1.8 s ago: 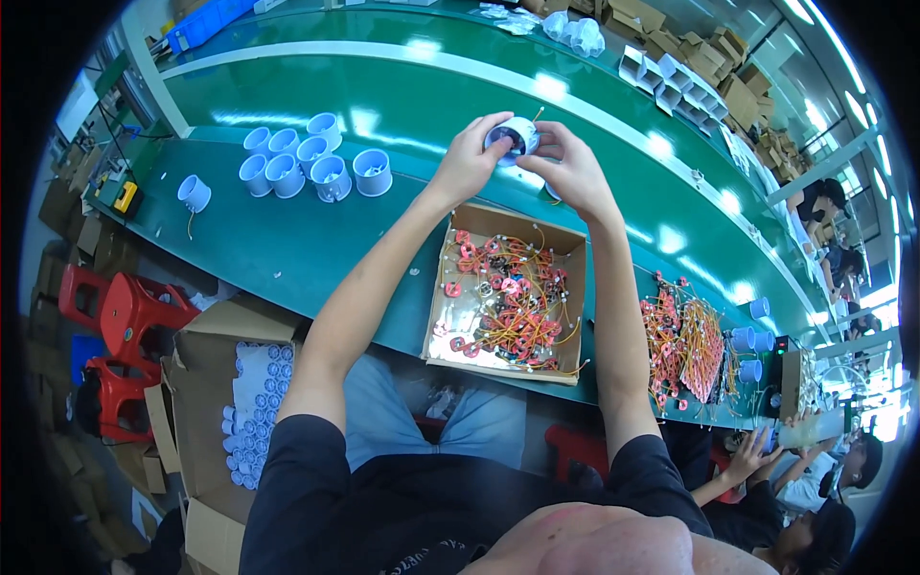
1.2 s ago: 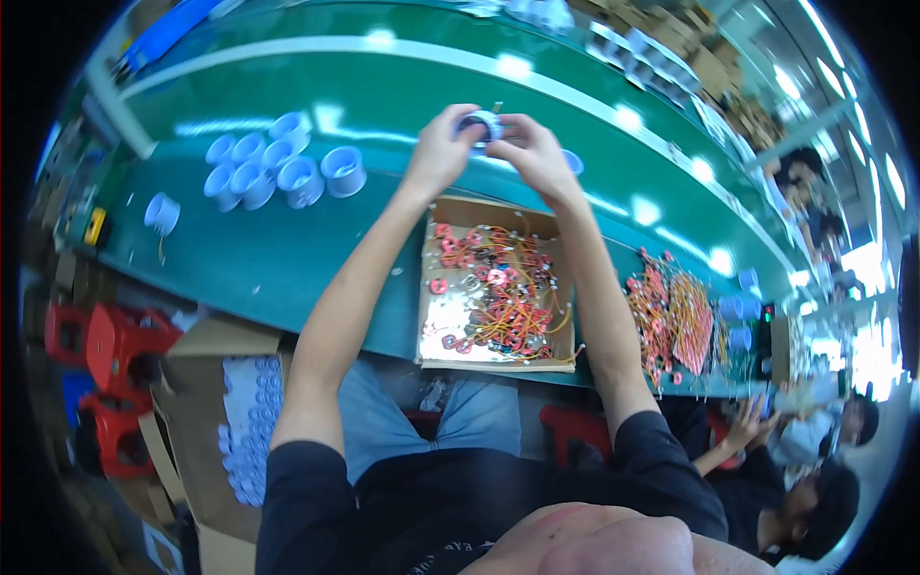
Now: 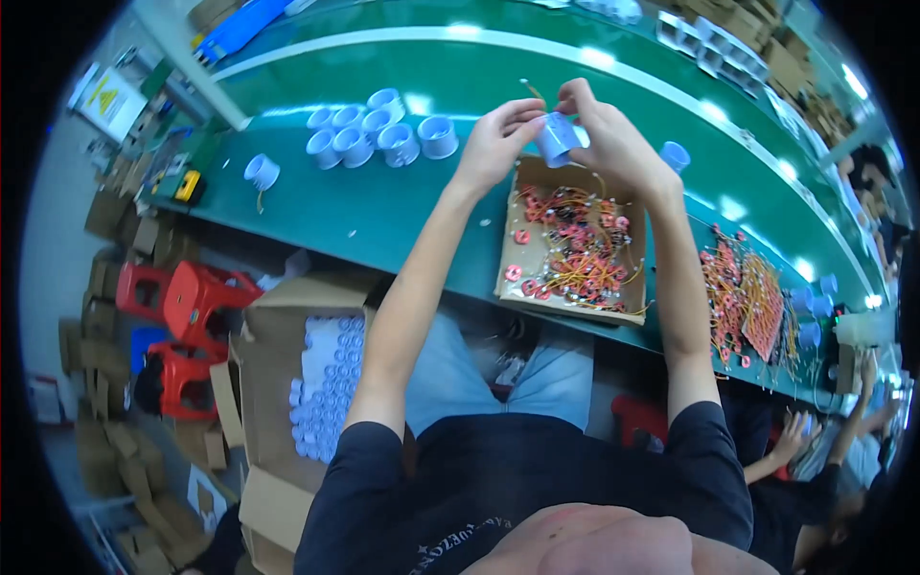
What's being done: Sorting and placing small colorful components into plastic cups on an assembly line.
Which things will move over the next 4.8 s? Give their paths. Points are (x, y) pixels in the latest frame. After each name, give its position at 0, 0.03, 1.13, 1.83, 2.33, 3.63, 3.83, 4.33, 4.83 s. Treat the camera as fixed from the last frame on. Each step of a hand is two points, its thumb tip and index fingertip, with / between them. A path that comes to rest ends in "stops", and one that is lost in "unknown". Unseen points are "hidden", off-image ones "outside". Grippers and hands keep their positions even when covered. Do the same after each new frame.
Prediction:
pale blue plastic cup: (556, 139) (552, 146) (281, 188) stops
pale blue plastic cup: (398, 144) (398, 144) (398, 144) (394, 143) (544, 70) (528, 86) (540, 86) stops
pink component with orange wire: hidden hidden hidden (552, 195) (590, 122) (555, 83) (615, 77) (592, 85) (594, 89)
left hand: (552, 140)/(546, 110) (549, 137)/(542, 111) (269, 187)/(258, 200) (417, 154)/(384, 139) (556, 84)/(530, 47) (509, 80)/(536, 70) (539, 86)/(540, 68) (556, 99)/(517, 61) (559, 96)/(540, 81)
right hand: (569, 145)/(562, 104) (569, 148)/(561, 108) (532, 217)/(535, 195) (569, 173)/(569, 167) (616, 90)/(605, 84) (595, 82)/(589, 88) (612, 74)/(606, 74) (589, 95)/(588, 75) (590, 100)/(585, 85)

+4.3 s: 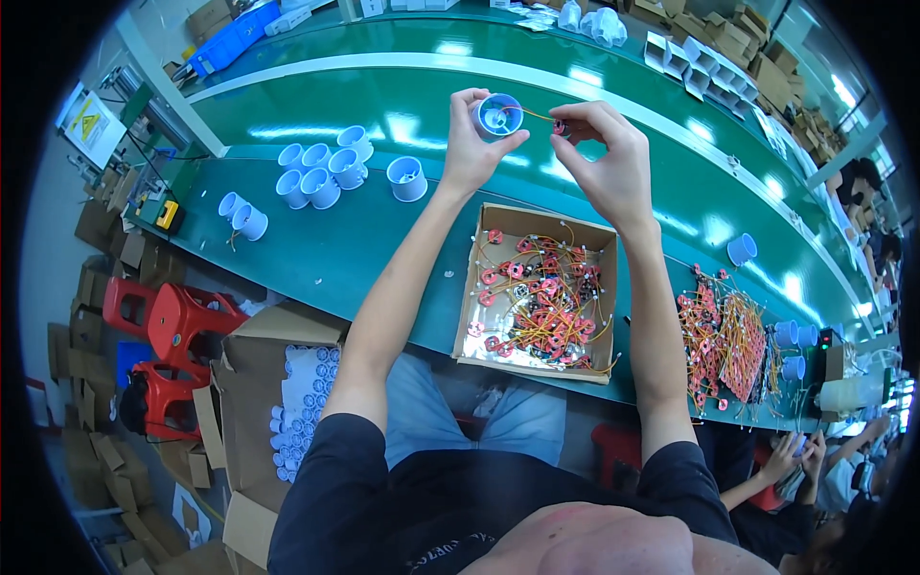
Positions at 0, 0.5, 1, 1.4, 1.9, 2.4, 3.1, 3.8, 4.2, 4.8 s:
pale blue plastic cup: (499, 118) (503, 119) (513, 120) (499, 115) (494, 111) (510, 118) (523, 135) (519, 135) (514, 130) (526, 133)
pink component with orange wire: (559, 126) (563, 129) (567, 129) (555, 130) (554, 135) (552, 131) (531, 138) (524, 139) (521, 132) (534, 133)
left hand: (526, 136)/(486, 96) (529, 135)/(511, 117) (485, 105)/(502, 99) (463, 97)/(501, 92) (459, 97)/(497, 94) (474, 104)/(505, 99) (498, 107)/(537, 108) (489, 101)/(538, 116) (479, 100)/(528, 111) (506, 109)/(526, 117)
right hand: (556, 137)/(555, 114) (559, 141)/(554, 125) (559, 138)/(559, 122) (550, 139)/(553, 122) (547, 144)/(548, 128) (549, 138)/(553, 119) (532, 146)/(533, 124) (527, 146)/(532, 131) (525, 144)/(535, 130) (537, 142)/(547, 129)

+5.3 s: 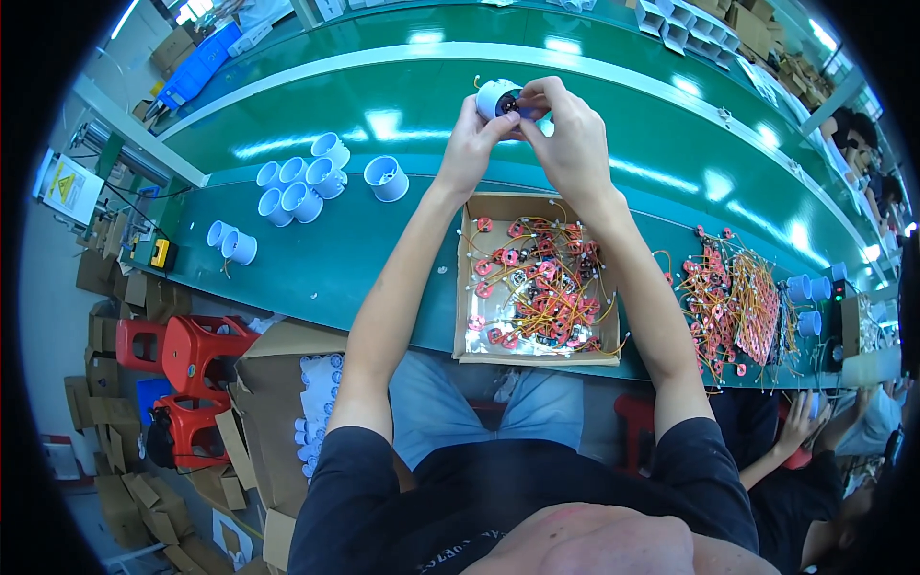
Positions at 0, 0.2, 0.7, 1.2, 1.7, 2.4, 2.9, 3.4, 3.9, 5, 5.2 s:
pale blue plastic cup: (500, 102) (497, 104) (516, 110) (521, 108) (517, 111) (541, 119) (511, 129) (516, 129) (452, 222) (272, 281) (248, 265)
pink component with orange wire: (507, 103) (499, 105) (515, 110) (520, 110) (528, 113) (539, 117) hidden hidden hidden hidden hidden
left hand: (512, 113)/(502, 99) (496, 108)/(492, 96) (514, 114)/(504, 99) (522, 118)/(510, 95) (504, 120)/(499, 92) (529, 125)/(523, 93) (515, 132)/(507, 107) (515, 137)/(511, 85) (462, 236)/(417, 176) (258, 266)/(250, 272) (233, 255)/(220, 264)
right hand: (522, 117)/(529, 98) (523, 113)/(532, 90) (519, 110)/(529, 92) (526, 106)/(535, 83) (505, 130)/(527, 90) (541, 133)/(540, 93) (514, 152)/(516, 107) (519, 157)/(522, 105) (483, 217)/(455, 165) (508, 255)/(501, 242) (512, 260)/(500, 246)

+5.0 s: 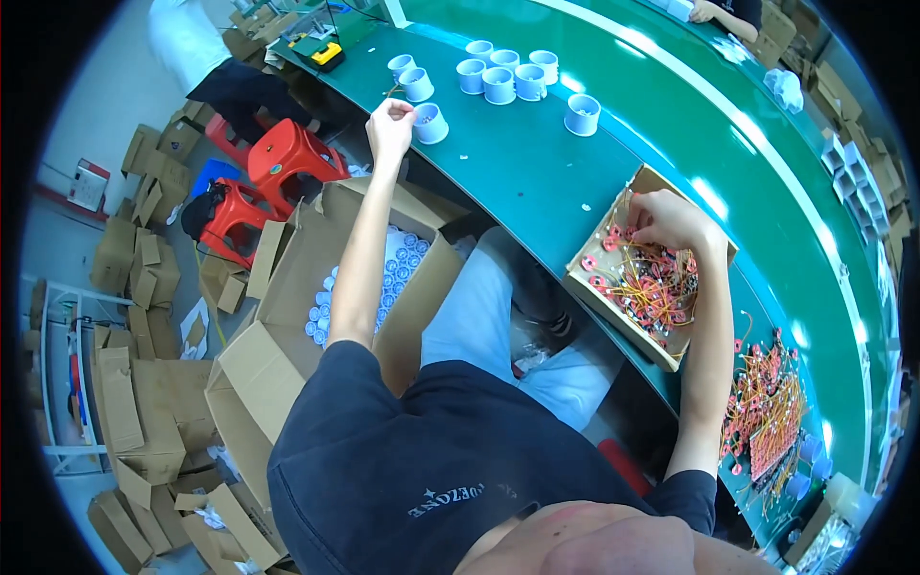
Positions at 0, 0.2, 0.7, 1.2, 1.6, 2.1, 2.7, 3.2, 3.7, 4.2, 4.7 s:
pale blue plastic cup: (428, 124) (413, 100) (421, 98) stops
pale blue plastic cup: (582, 115) (582, 115) (578, 107) (708, 103) (695, 97) (690, 98) (710, 108) (711, 120) (713, 118) (713, 123) (717, 131)
pink component with orange wire: (630, 233) (633, 227) (711, 156) (745, 137) (733, 134) (723, 135) (729, 131) (724, 136) stops
left hand: (419, 108)/(407, 108) (401, 87)/(382, 87) (590, 124)/(572, 94) (716, 134)/(695, 75) (715, 131)/(686, 77) (709, 132)/(682, 82) (688, 87)/(706, 83) (694, 107)/(711, 108) (696, 106)/(721, 112) (693, 108)/(719, 123) (712, 135)/(710, 125)
right hand: (636, 234)/(636, 222) (636, 241)/(633, 224) (696, 173)/(703, 161) (734, 131)/(742, 127) (725, 135)/(731, 129) (717, 136)/(723, 129) (724, 134)/(730, 119) (719, 141)/(732, 132) (713, 133)/(723, 125) (713, 134)/(729, 133) (717, 144)/(731, 142)

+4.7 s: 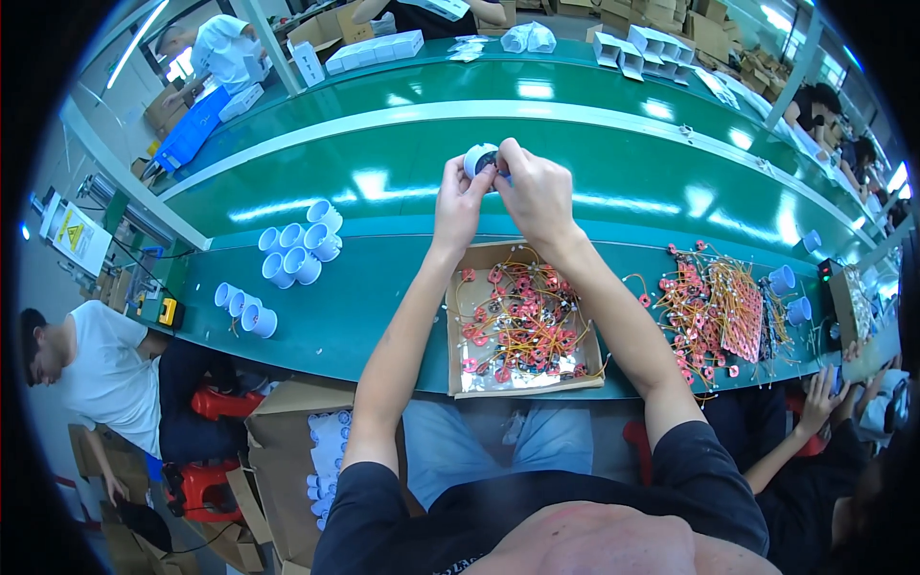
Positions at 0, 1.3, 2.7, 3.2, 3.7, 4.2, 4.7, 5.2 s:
pale blue plastic cup: (484, 164) (491, 170) (472, 179) (474, 181) (477, 182) (491, 189) (485, 200) (410, 206)
left hand: (486, 166)/(482, 154) (491, 176)/(477, 149) (467, 186)/(462, 149) (480, 196)/(476, 158) (477, 189)/(464, 147) (458, 177)/(458, 142) (429, 167)/(428, 150) (388, 196)/(387, 182)
right hand: (495, 171)/(503, 159) (506, 175)/(490, 148) (465, 190)/(466, 185) (460, 206)/(473, 196) (468, 197)/(473, 188) (483, 197)/(467, 182) (489, 197)/(468, 183) (467, 208)/(471, 188)

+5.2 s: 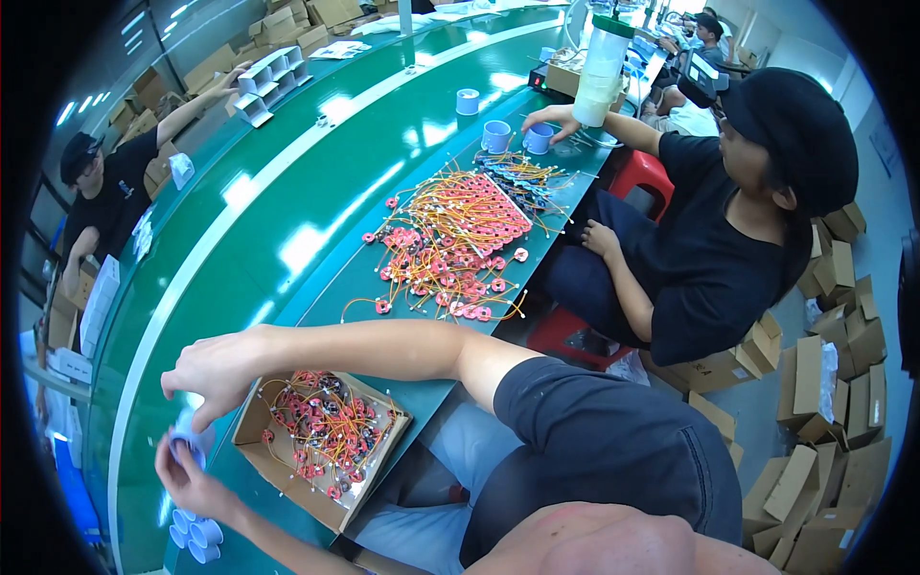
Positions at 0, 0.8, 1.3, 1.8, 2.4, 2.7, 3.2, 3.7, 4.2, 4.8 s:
pale blue plastic cup: (185, 448) (249, 573) stops
left hand: (178, 446)/(168, 437) outside (276, 574)/outside outside (448, 570)/(438, 562) outside outside outside outside unknown
right hand: (200, 420)/(192, 399) (365, 555)/outside unknown

